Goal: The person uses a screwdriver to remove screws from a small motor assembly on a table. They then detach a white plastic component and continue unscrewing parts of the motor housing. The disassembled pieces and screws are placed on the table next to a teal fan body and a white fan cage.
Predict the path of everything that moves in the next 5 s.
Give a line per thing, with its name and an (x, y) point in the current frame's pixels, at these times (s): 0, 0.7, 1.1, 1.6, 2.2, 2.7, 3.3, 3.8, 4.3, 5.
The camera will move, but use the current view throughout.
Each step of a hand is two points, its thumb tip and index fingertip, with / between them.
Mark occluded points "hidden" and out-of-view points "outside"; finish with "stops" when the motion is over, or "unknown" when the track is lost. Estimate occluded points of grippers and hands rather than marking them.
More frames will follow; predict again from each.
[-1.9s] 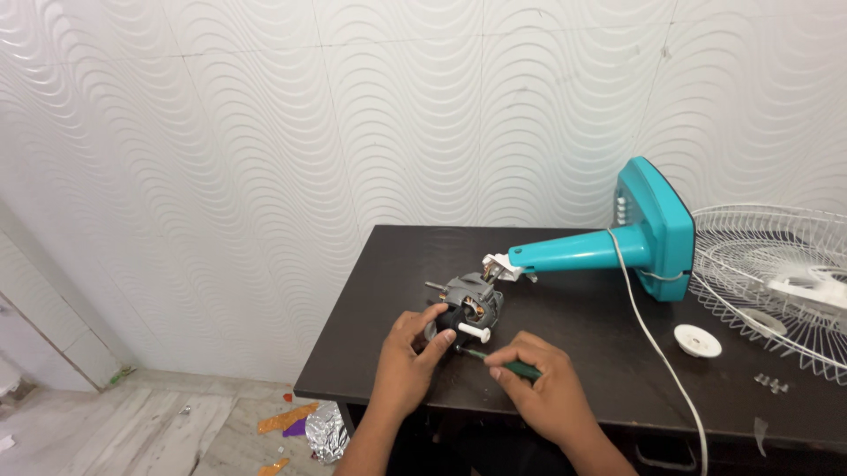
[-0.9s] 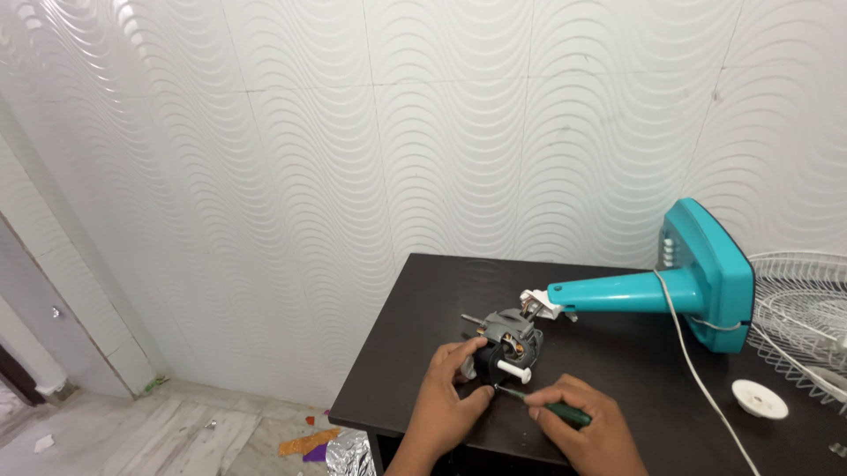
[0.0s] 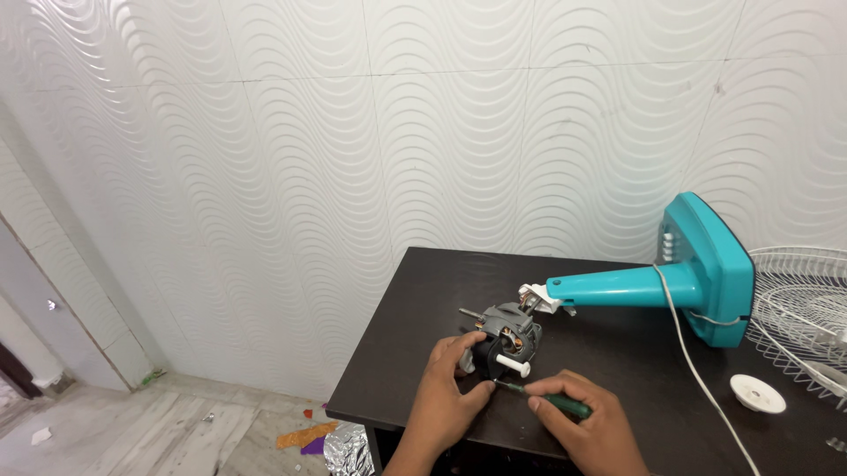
green-handled screwdriver: (545, 398) (564, 388) (569, 397) (556, 403) stops
small metal screw: hidden hidden hidden hidden (499, 379) (500, 380) (509, 382) (517, 384) hidden hidden
left hand: (490, 386)/(482, 334) (493, 387)/(482, 332) (494, 386)/(484, 333) (490, 386)/(485, 331) (482, 378)/(488, 331) (476, 371)/(488, 331) (500, 374)/(476, 334) (488, 369)/(472, 330) (483, 365)/(473, 327) (479, 368)/(466, 333)
right hand: (534, 402)/(530, 395) (550, 379)/(537, 378) (548, 381)/(543, 381) (508, 393)/(514, 382) (500, 387)/(508, 377) (503, 388)/(509, 380) (509, 390)/(513, 387) (528, 387)/(529, 386) (580, 392)/(579, 373) (812, 459)/(821, 457)

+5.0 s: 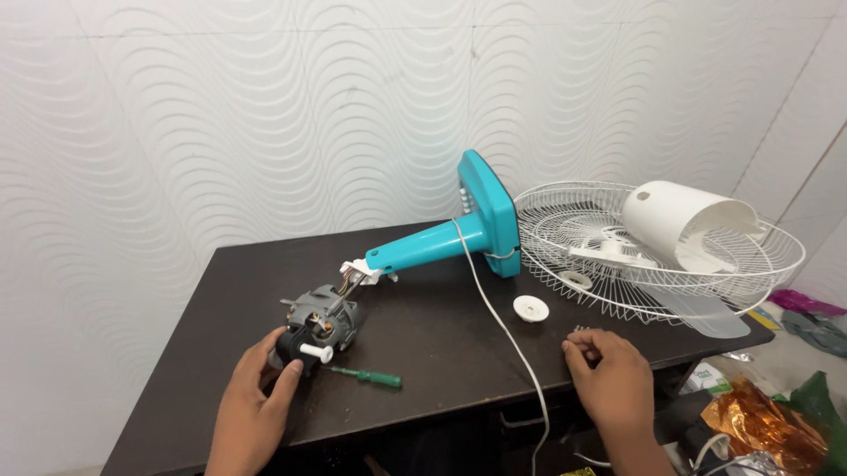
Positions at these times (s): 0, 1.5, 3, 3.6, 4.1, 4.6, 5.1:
small metal screw: hidden (573, 337) (580, 377) hidden hidden hidden hidden
right hand: (567, 345)/(573, 341) (572, 358)/(571, 342) (578, 390)/(583, 369) (626, 399)/(625, 398) (606, 373)/(603, 364) (640, 361)/(627, 358) (307, 362)/(312, 325)

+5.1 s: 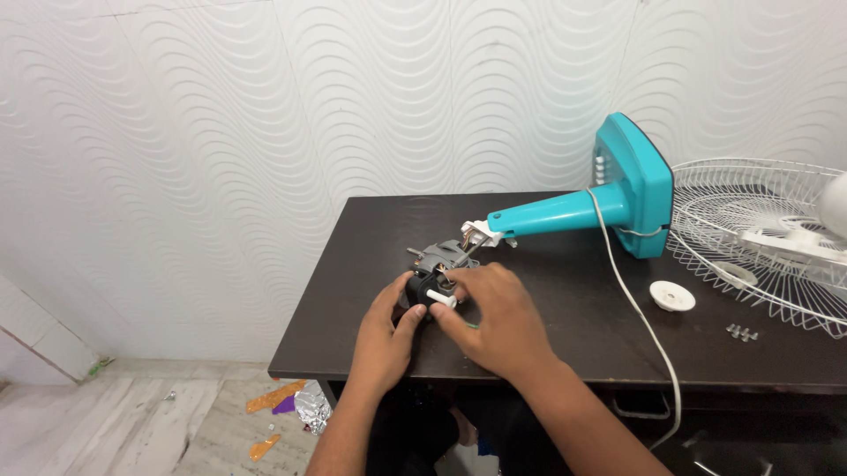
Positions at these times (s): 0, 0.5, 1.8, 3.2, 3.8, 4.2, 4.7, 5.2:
white plastic rod with black cover: (439, 297) (443, 298) (473, 289) (472, 292) (475, 296) (471, 293) (465, 295) (463, 293)
left hand: (420, 309)/(410, 273) (421, 309)/(412, 273) (425, 307)/(403, 272) (483, 311)/(477, 286) (484, 314)/(479, 294) (479, 312)/(471, 278) (475, 307)/(470, 280) (471, 304)/(464, 279)
right hand: (442, 311)/(448, 277) (437, 306)/(443, 294) (507, 281)/(489, 282) (504, 275)/(492, 273) (506, 277)/(497, 273) (502, 278)/(494, 274) (484, 281)/(473, 288) (486, 282)/(475, 285)

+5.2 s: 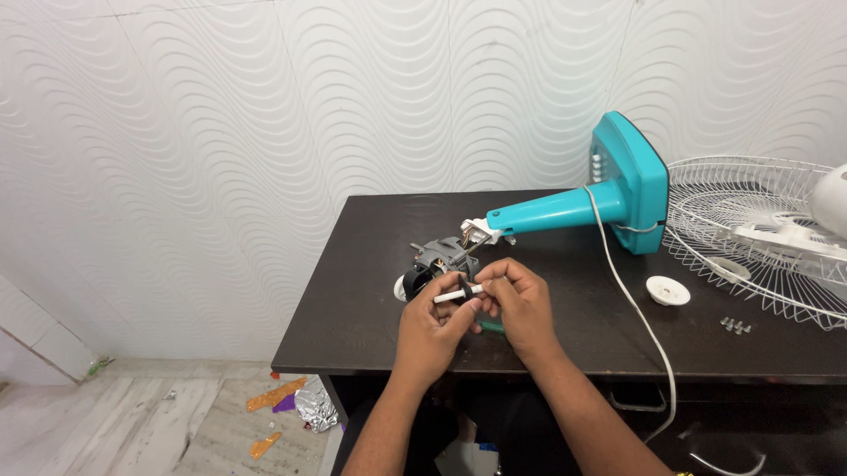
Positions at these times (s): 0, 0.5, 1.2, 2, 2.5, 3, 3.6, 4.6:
white plastic rod with black cover: (466, 291) (458, 282) (470, 281) (472, 286) (474, 283) (501, 264) (523, 251) (545, 239)
left hand: (475, 302)/(467, 277) (462, 294)/(448, 259) (460, 286)/(468, 298) (456, 287)/(456, 323) (455, 286)/(461, 312) (456, 286)/(466, 304) (449, 300)/(467, 284) (419, 295)/(398, 267)
right hand: (489, 280)/(478, 283) (488, 270)/(482, 262) (498, 257)/(493, 277) (490, 265)/(482, 281) (497, 266)/(485, 275) (540, 253)/(525, 253) (518, 260)/(530, 261) (524, 255)/(538, 259)

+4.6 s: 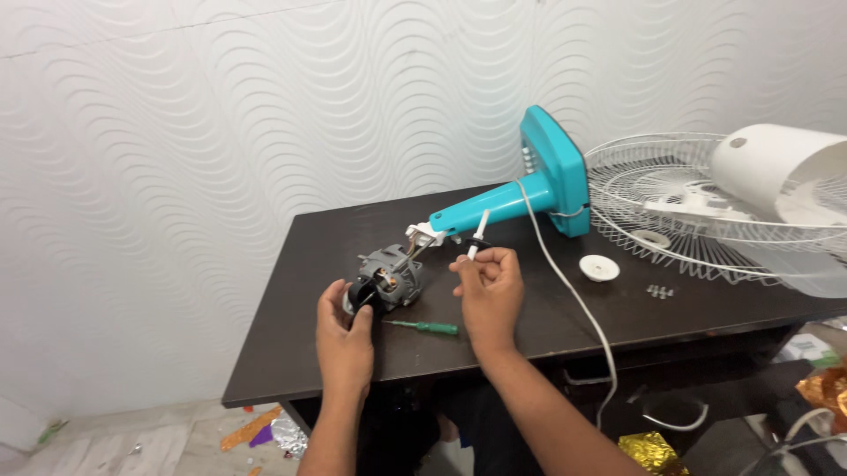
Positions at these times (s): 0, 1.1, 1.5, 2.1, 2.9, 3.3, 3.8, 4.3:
grey fan motor assembly: (386, 279) (390, 279) (390, 279) (394, 279) (426, 278) stops
white plastic rod with black cover: (478, 238) (590, 286) stops
teal fan body with cord: (539, 190) (539, 190) (539, 190) (539, 190) (539, 190) (522, 204) (520, 198) (508, 200)
left hand: (367, 306)/(344, 280) (363, 324)/(354, 284) (365, 318)/(353, 285) (374, 319)/(367, 288) (383, 324)/(403, 306) (388, 323)/(392, 300) (425, 287)/(420, 247) (434, 278)/(419, 252)
right hand: (461, 255)/(475, 258) (596, 307)/(604, 311) (589, 305)/(607, 300) (601, 300)/(629, 286) (396, 333)/(447, 262) (424, 311)/(444, 264) (435, 304)/(434, 247) (431, 313)/(434, 307)

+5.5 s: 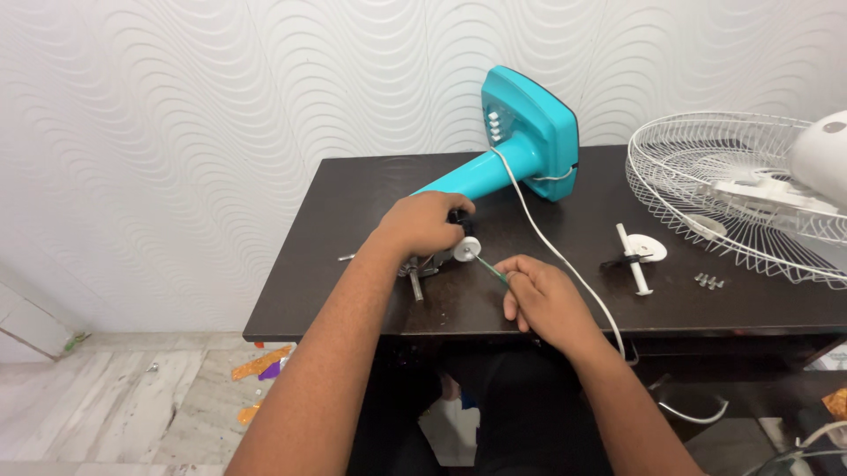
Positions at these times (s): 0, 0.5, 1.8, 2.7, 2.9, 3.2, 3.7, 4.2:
left hand: (458, 238)/(468, 211) (484, 246)/(462, 221) (489, 247)/(458, 233) (489, 243)/(459, 218) stops
right hand: (513, 276)/(495, 279) (511, 278)/(492, 280) (515, 279)/(496, 272) (505, 279)/(497, 267) (500, 286)/(496, 266) (500, 280)/(507, 263) (490, 271)/(498, 263) (497, 266)/(505, 261)

